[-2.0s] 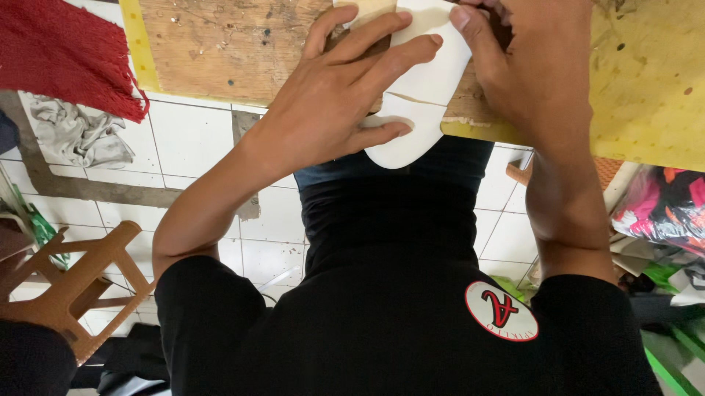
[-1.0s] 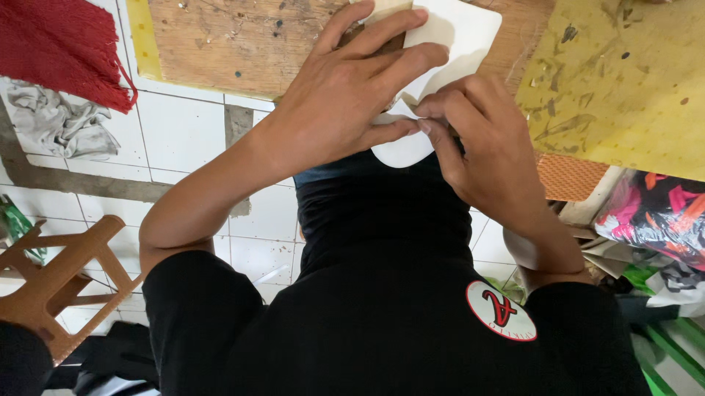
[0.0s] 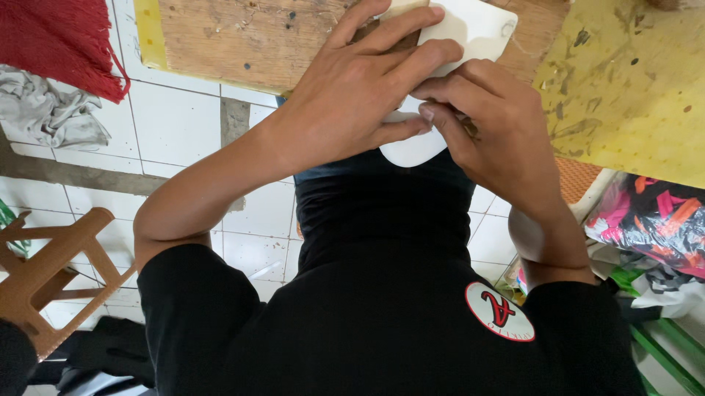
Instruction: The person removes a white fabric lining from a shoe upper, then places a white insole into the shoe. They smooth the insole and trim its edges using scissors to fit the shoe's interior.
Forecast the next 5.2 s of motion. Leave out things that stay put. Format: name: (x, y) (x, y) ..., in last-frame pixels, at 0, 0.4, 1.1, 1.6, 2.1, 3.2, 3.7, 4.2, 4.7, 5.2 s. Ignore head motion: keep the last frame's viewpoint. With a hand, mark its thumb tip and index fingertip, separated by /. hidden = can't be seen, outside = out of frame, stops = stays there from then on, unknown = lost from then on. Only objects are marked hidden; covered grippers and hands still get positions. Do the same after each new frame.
white shoe upper with tongue: (421, 92) (423, 88) (423, 83) (438, 88) (439, 83) (447, 82) (460, 89) (449, 93) (448, 93) (460, 93)
left hand: (432, 116)/(448, 56) (430, 121)/(447, 56) (432, 118)/(444, 40) (438, 119)/(453, 41) (427, 137)/(449, 34) (434, 112)/(466, 44) (440, 125)/(481, 68) (465, 126)/(473, 74) (468, 127)/(475, 73) (461, 127)/(478, 68)
right hand: (429, 101)/(421, 95) (425, 104)/(443, 89) (406, 88)/(438, 79) (432, 113)/(455, 88) (413, 101)/(460, 68) (394, 198)/(402, 155) (451, 178)/(448, 170) (444, 153)/(434, 126) (429, 158)/(432, 162) (443, 206)/(427, 125)

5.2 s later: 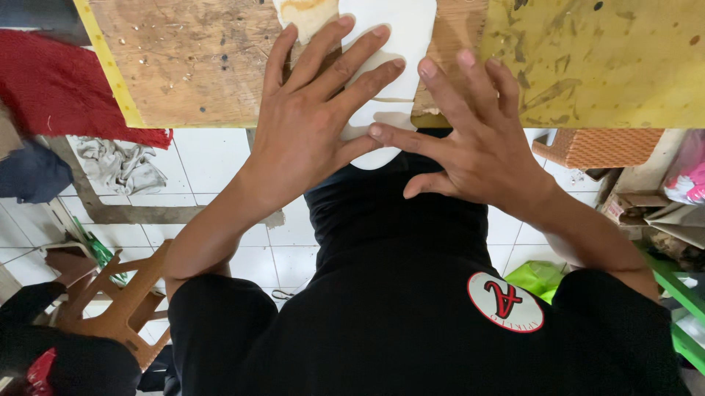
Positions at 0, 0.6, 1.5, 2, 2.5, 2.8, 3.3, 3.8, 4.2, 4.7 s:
white shoe upper with tongue: (391, 90) (393, 85) (393, 87) (392, 83) (388, 84) (383, 88) (388, 99) (419, 124) (434, 145) (443, 139)
left hand: (399, 123)/(399, 62) (404, 142)/(401, 57) (375, 91)/(394, 61) (367, 86)/(396, 56) (327, 95)/(385, 51) (365, 113)/(321, 79) (383, 124)/(353, 120) (409, 178)/(364, 142) (422, 193)/(411, 184) (403, 187)/(411, 181)
right hand: (403, 203)/(373, 126) (396, 188)/(368, 105) (391, 192)/(367, 111) (406, 186)/(386, 105) (415, 181)/(394, 99) (413, 173)/(398, 93) (415, 113)/(433, 58) (429, 170)/(455, 113) (441, 183)/(468, 182) (452, 173)/(455, 153)

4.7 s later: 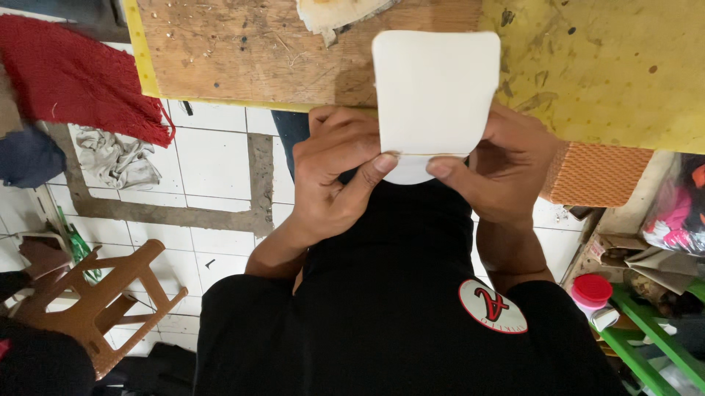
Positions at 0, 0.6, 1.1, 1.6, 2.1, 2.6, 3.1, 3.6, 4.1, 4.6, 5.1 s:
white shoe upper with tongue: (432, 116) (434, 100) (412, 94) (412, 101) (409, 106) (412, 102) (435, 108) (417, 118) (389, 108) (406, 162) (383, 109)
left hand: (393, 151)/(400, 152) (395, 145)/(401, 146) (407, 137)/(400, 137) (407, 140)/(397, 130) (405, 152)/(396, 133) (412, 142)/(406, 134) (405, 142)/(401, 153) (407, 153)/(396, 140) (402, 150)/(396, 150) (355, 181)/(372, 68) (409, 146)/(393, 98)
right hand: (438, 150)/(442, 134) (441, 129)/(441, 126) (412, 119)/(415, 125) (523, 114)/(492, 129) (437, 157)/(491, 80) (429, 138)/(511, 90) (430, 137)/(512, 94) (424, 137)/(484, 87) (423, 141)/(442, 114) (439, 158)/(442, 167) (424, 139)/(494, 63)

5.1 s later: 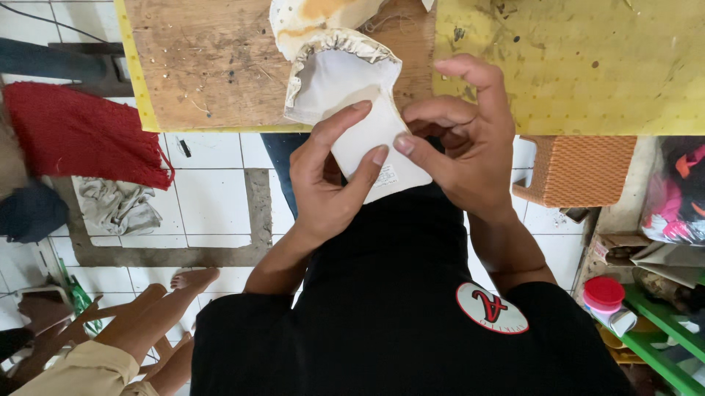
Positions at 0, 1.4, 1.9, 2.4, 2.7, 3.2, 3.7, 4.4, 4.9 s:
white shoe upper with tongue: (355, 119) (229, 151) (209, 141) (252, 130) (283, 125) (311, 126) (314, 125) (321, 128) (324, 128)
scissors with red and green handles: hidden hidden hidden (441, 136) (420, 202) (422, 211) (425, 210) stops
left hand: (381, 150)/(361, 108) (301, 170)/(249, 127) (287, 171)/(244, 144) (333, 188)/(291, 143) (368, 186)/(332, 146) (389, 183)/(363, 140) (391, 180)/(369, 143) (397, 180)/(379, 145) (401, 181)/(381, 149)

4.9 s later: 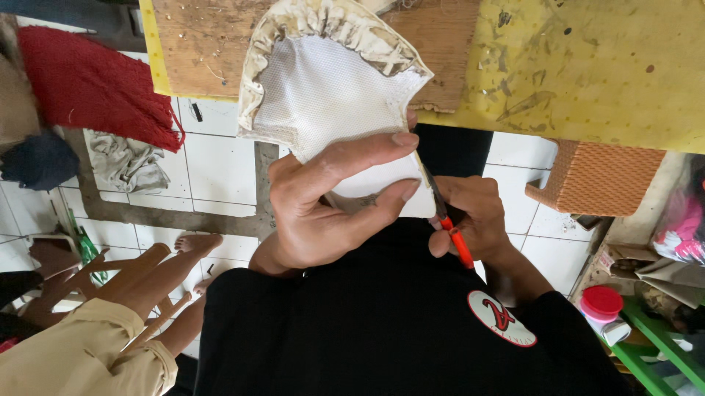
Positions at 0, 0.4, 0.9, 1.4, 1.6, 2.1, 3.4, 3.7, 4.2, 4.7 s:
white shoe upper with tongue: (342, 116) (340, 116) (349, 124) (349, 123) (350, 124) (360, 129) (360, 141) (363, 143) (367, 144) (372, 160)
scissors with red and green handles: (443, 212) (441, 213) (444, 216) (443, 214) (443, 216) (446, 216) (458, 237) (457, 236) (456, 236) (571, 179)
left hand: (418, 181)/(401, 145) (417, 181)/(399, 144) (419, 189)/(408, 154) (424, 188)/(409, 156) (424, 190)/(408, 155) (429, 194)/(418, 161) (404, 178)/(397, 152) (409, 180)/(406, 155) (412, 182)/(409, 157) (353, 130)/(436, 137)
right hand: (437, 251)/(433, 218) (437, 253)/(427, 213) (438, 255)/(436, 222) (438, 254)/(424, 210) (441, 257)/(423, 206) (437, 251)/(433, 207) (439, 256)/(417, 192) (439, 253)/(420, 186) (430, 247)/(424, 176) (473, 164)/(545, 146)

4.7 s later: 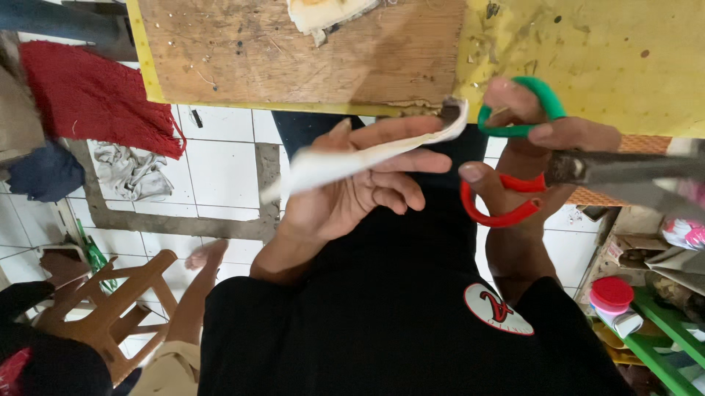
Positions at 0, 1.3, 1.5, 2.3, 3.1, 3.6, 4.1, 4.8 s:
white shoe upper with tongue: (363, 157) (374, 150) (379, 152) (384, 151) (397, 166) (399, 166) (400, 169) (397, 172)
scissors with red and green handles: (564, 167) (449, 235) (452, 181) (447, 185) (452, 187) (452, 190) stops
left hand: (341, 127)/(427, 131) (418, 175)/(402, 133) (417, 165)/(408, 130) (422, 170)/(414, 132) (434, 187)/(423, 142) (435, 187)/(423, 145) (437, 189)/(427, 149) (420, 182)/(416, 143)
right hand: (466, 157)/(535, 135) (415, 199)/(418, 168) (427, 220)/(440, 176) (426, 218)/(454, 221) (433, 230)/(453, 218) (430, 219)/(458, 221) (433, 212)/(458, 220) (424, 225)/(424, 201)

